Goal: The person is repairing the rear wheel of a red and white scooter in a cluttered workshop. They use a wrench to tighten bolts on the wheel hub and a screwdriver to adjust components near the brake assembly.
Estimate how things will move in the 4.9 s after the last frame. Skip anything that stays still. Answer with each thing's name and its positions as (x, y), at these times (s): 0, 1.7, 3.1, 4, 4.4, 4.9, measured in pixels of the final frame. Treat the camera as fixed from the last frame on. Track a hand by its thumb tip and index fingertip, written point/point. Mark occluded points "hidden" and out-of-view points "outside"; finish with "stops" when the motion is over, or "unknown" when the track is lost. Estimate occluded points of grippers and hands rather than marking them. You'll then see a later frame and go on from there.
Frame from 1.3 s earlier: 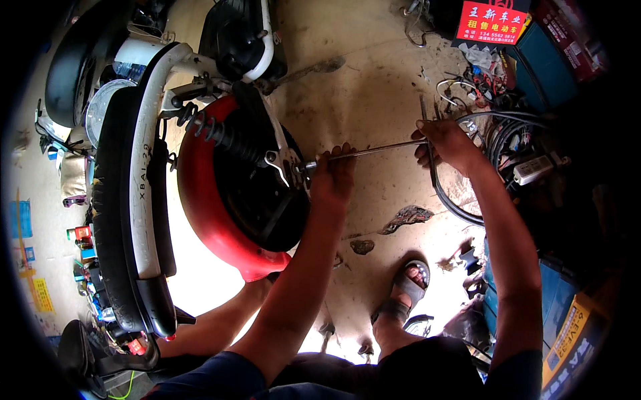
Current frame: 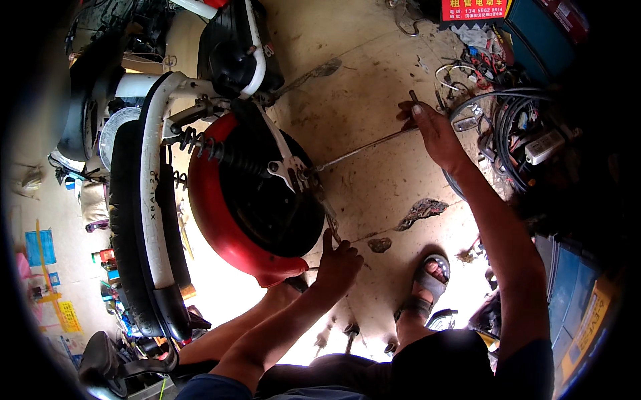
long steel T-handle socket wrench: (373, 144) (383, 181) (390, 165) (389, 160) (383, 157) (388, 164)
metal rear wheel stand: (329, 222) (290, 226) stops
left hand: (353, 265)/(353, 265) (360, 183)/(367, 179) (348, 168)/(355, 167) (341, 169)/(349, 167) stops
right hand: (414, 105)/(402, 107) (426, 171)/(425, 181) (439, 156)/(431, 144) (447, 145)/(446, 149) (441, 137)/(439, 131) (441, 138)/(433, 134)

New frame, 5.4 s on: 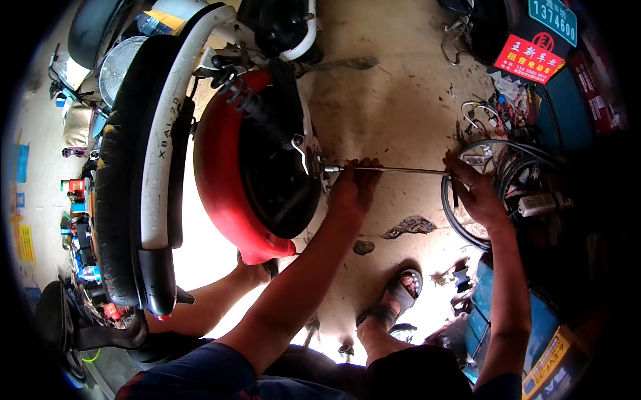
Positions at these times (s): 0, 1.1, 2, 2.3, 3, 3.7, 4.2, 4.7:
long steel T-handle socket wrench: (397, 170) (391, 170) (387, 169) (389, 169) (381, 170) (388, 182) (390, 174) (385, 155)
left hand: (347, 163)/(356, 163) (437, 200)/(419, 173) (473, 147)/(462, 156) (471, 142)/(461, 153) (459, 140)/(445, 138) (349, 164)/(356, 161) (349, 163)/(355, 157) (449, 191)/(425, 147)
right hand: (457, 172)/(452, 163) (431, 170)/(433, 171) (431, 166)/(431, 165) (431, 164)/(433, 161) (416, 163)/(425, 164) (415, 196)/(415, 197) (418, 187)/(422, 179) (420, 153)/(419, 152)

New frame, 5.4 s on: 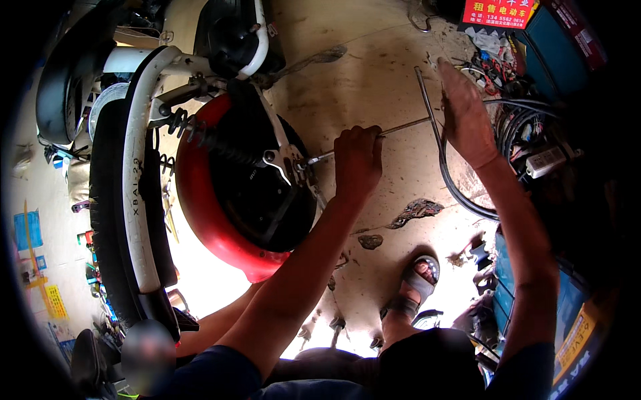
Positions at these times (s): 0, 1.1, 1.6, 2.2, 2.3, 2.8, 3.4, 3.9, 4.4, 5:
long steel T-handle socket wrench: (386, 132) (366, 147) (375, 148) (368, 147) (357, 157) (428, 173) (442, 229) (470, 269) (469, 287) (475, 264)
left hand: (377, 140)/(377, 136) (425, 74)/(417, 93) (432, 76)/(433, 98) (419, 83)/(418, 92) (421, 80)/(420, 91) (332, 306)/(326, 294) (320, 313)/(315, 309) (323, 309)/(324, 296) (331, 317)/(334, 315) (320, 321)/(321, 319)
right hand: (437, 102)/(435, 72) (400, 125)/(403, 119) (419, 144)/(418, 131) (408, 138)/(412, 139) (410, 137)/(417, 143) (462, 191)/(464, 200) (457, 264)/(456, 264) (471, 298)/(467, 298) (450, 327)/(457, 326) (442, 294)/(452, 290)

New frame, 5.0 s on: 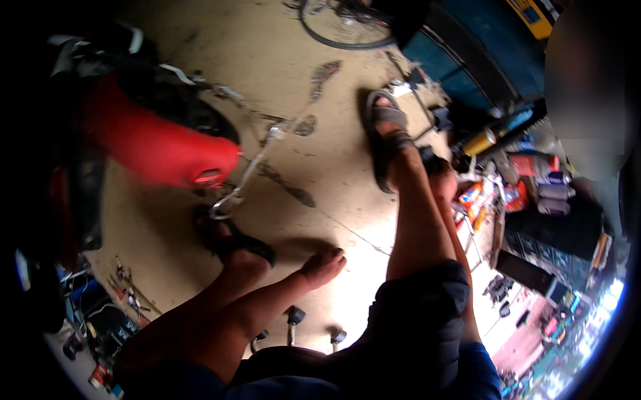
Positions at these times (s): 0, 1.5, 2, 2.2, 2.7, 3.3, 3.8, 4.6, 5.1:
left hand: (337, 265)/(337, 262) (216, 355)/(217, 350) (222, 378)/(219, 371) (227, 377)/(223, 368) (184, 380)/(182, 377) outside outside unknown
right hand: (415, 142)/(421, 136) (153, 382)/(152, 355) (97, 286)/(108, 272) (89, 282)/(98, 278) (73, 281)/(73, 262) (69, 251)/(65, 240) (73, 241)/(68, 234) unknown

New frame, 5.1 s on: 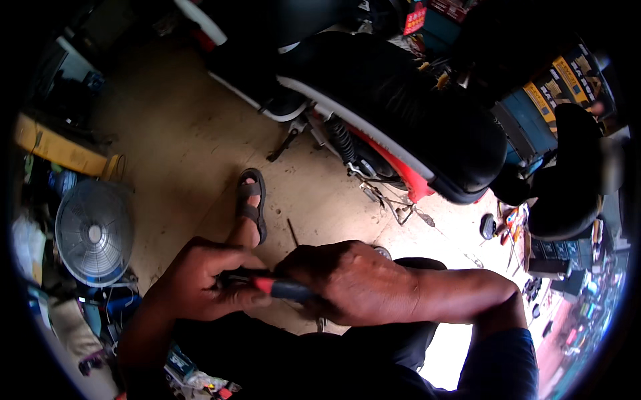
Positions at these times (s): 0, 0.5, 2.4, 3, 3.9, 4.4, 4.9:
red and black T-handle hex key: (277, 287) (341, 239) (291, 255) stops
small silver bolt: hidden hidden hidden hidden (341, 183) (385, 214) (388, 212)
left hand: (269, 296)/(261, 279) (298, 189)/(310, 196) (300, 205)/(309, 206) (385, 209)/(398, 197) (391, 201)/(383, 190) stops
right hand: (314, 299)/(306, 278) (365, 247)/(367, 238) (308, 209)/(311, 203) (315, 225)/(320, 223) (341, 186)/(340, 184) (387, 217)/(386, 206) (389, 213)/(387, 201)

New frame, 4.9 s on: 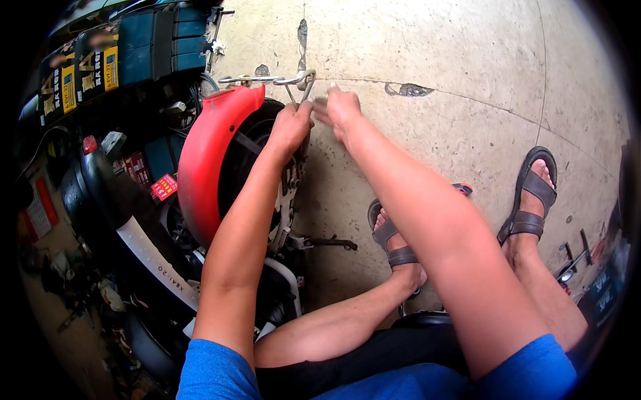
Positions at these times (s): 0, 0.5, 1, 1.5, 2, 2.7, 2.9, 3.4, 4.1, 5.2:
metal rear wheel stand: (301, 91) (302, 90) (304, 91) (300, 91) (290, 91) (280, 83) (280, 82) (283, 81) (291, 82) (302, 85)
small silver bolt: (333, 87) hidden hidden hidden (321, 187) (306, 180) (302, 179) (298, 168) hidden hidden
right hand: (330, 87)/(322, 97) (317, 119)/(307, 129) (319, 122)/(307, 129) (328, 126)/(320, 132) (324, 188)/(323, 183) (310, 183)/(310, 179) (307, 183)/(307, 178) (304, 171)/(304, 165) stops

